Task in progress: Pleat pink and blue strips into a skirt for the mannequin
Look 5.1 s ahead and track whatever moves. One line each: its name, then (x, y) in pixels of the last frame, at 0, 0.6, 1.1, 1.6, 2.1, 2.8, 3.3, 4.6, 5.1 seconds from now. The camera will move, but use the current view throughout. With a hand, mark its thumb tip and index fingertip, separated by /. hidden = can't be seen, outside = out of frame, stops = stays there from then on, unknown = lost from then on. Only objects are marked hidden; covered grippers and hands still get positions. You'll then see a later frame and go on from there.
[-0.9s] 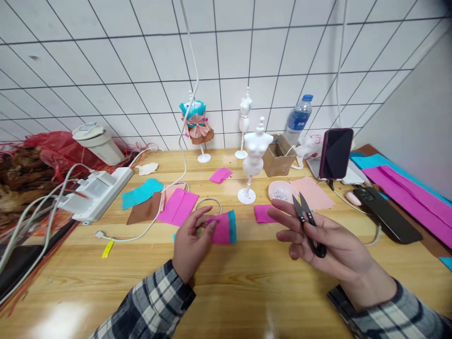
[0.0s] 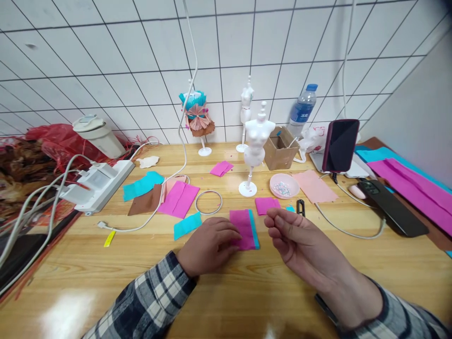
thin white tape roll: (209, 202) (209, 202) (209, 202) (209, 202) (209, 202) (209, 202) (209, 202) (199, 199) (225, 214)
left hand: (238, 248)/(244, 242) (230, 243)/(231, 243) (236, 242)/(238, 243) (232, 242)/(236, 241) (234, 244)/(237, 237) (230, 236)/(230, 234) (234, 246)/(233, 249) (204, 210)/(207, 197) (236, 233)/(239, 221)
right hand: (273, 219)/(267, 214) (250, 245)/(250, 250) (250, 248)/(247, 244) (252, 241)/(248, 243) (249, 242)/(248, 243) (251, 240)/(248, 241) (251, 243)/(250, 242) (258, 229)/(250, 224) (244, 239)/(237, 219)

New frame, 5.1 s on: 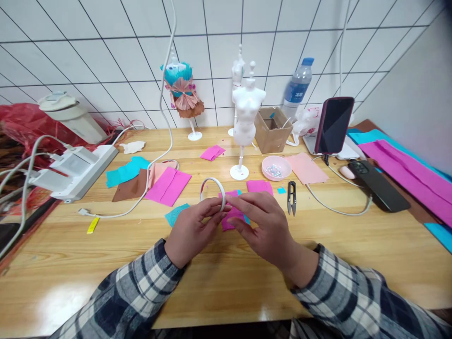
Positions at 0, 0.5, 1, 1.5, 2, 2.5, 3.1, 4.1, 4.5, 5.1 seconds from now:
thin white tape roll: (213, 195) (216, 203) (217, 204) (209, 200) (190, 192) stops
small blue paper strip: (177, 215) (177, 215) (177, 215) (177, 215) (184, 202) stops
left hand: (224, 214)/(228, 202) (232, 219)/(233, 207) (231, 219)/(233, 212) (206, 202)/(212, 207) (198, 199)/(203, 194) (236, 214)/(234, 219) (228, 214)/(238, 209) (229, 219)/(233, 224) (230, 219)/(233, 223) (231, 227)/(241, 228)
right hand: (232, 218)/(224, 199) (232, 213)/(227, 210) (234, 212)/(228, 208) (237, 217)/(230, 222) (236, 209)/(237, 214) (237, 210)/(236, 214) (240, 211)/(233, 207) (235, 220)/(228, 219) (234, 220)/(228, 219) (250, 196)/(258, 201)

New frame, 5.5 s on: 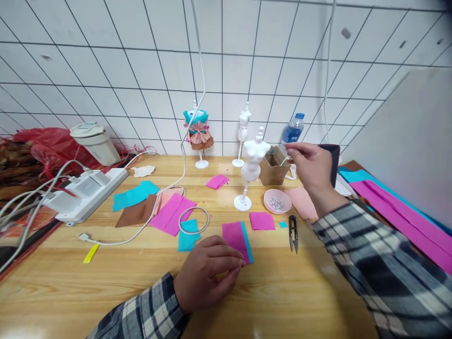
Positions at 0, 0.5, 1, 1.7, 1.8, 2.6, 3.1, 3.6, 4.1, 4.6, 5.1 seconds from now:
left hand: (237, 267)/(250, 269) (236, 264)/(248, 264) (231, 261)/(243, 259) (236, 256)/(244, 255) (235, 256)/(245, 253) (237, 260)/(244, 256) (240, 261)/(248, 257) (224, 245)/(227, 244) (229, 256)/(227, 250) (229, 256)/(226, 250) (232, 262)/(229, 247)
right hand: (289, 149)/(286, 145) (297, 150)/(288, 141) (242, 253)/(239, 248) (244, 253)/(240, 252) (243, 254)/(239, 249) (243, 250)/(244, 240) (246, 252)/(247, 261) (241, 254)/(237, 258) (236, 259)/(232, 263) (236, 260)/(232, 265) (241, 265)/(233, 267)

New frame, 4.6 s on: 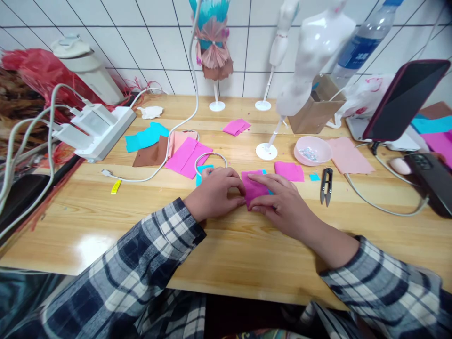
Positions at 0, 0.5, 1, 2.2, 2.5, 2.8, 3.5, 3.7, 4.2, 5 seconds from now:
left hand: (246, 201)/(243, 196) (249, 206)/(246, 193) (249, 207)/(248, 194) (257, 199)/(254, 202) (255, 195)/(252, 201) (255, 195)/(252, 201) (236, 179)/(223, 188) (239, 188)/(243, 185) (242, 201)/(251, 193) (246, 201)/(244, 202)
right hand: (254, 205)/(248, 209) (258, 210)/(250, 210) (261, 212)/(251, 210) (267, 202)/(253, 198) (268, 201)/(254, 195) (265, 200)/(259, 192) (282, 194)/(277, 186) (311, 173)/(304, 181) (266, 211)/(263, 206) (266, 206)/(263, 206)

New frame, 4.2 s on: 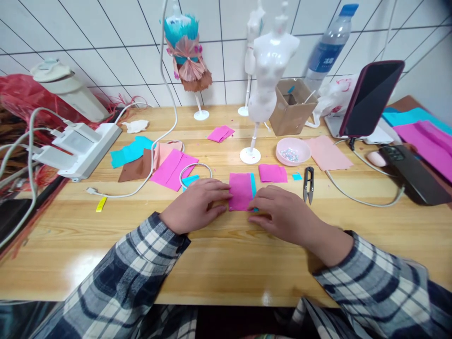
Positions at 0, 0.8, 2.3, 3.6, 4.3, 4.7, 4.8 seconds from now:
left hand: (228, 208)/(236, 199) (231, 208)/(230, 209) (237, 206)/(232, 208) (238, 211)/(237, 199) (244, 211)/(237, 203) stops
right hand: (251, 216)/(249, 211) (252, 211)/(250, 211) (243, 209)/(245, 211) (251, 214)/(253, 214) (252, 210)/(253, 215) (261, 213)/(259, 209) (263, 216)/(263, 212)

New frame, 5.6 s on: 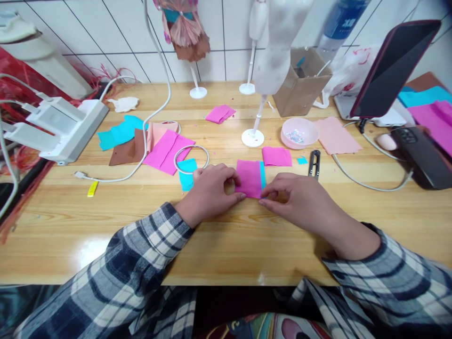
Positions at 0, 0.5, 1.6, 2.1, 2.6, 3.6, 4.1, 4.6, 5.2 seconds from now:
pink and blue layered paper strips: (250, 179) (249, 179) (248, 179) (248, 175) (248, 180) (248, 178) (249, 178) (247, 175) (240, 183)
thin white tape roll: (191, 159) (191, 159) (219, 181) (219, 180) (194, 172) (191, 173) stops
small blue paper strip: (187, 174) (187, 174) (212, 184) (203, 184) (192, 178) (181, 181) stops
left hand: (244, 195)/(237, 185) (244, 195)/(237, 185) (250, 214)/(255, 201) (249, 212)/(256, 197) (211, 179)/(203, 173) (246, 203)/(246, 203) (241, 200)/(248, 198) (244, 203)/(244, 189) (243, 197)/(245, 187)
right hand: (263, 198)/(261, 198) (267, 195)/(266, 199) (267, 191)/(280, 189) (262, 194)/(257, 195) (264, 195)/(261, 195) (270, 200)/(257, 199) (269, 197)/(255, 189) (261, 193)/(258, 193) (260, 197)/(254, 197)

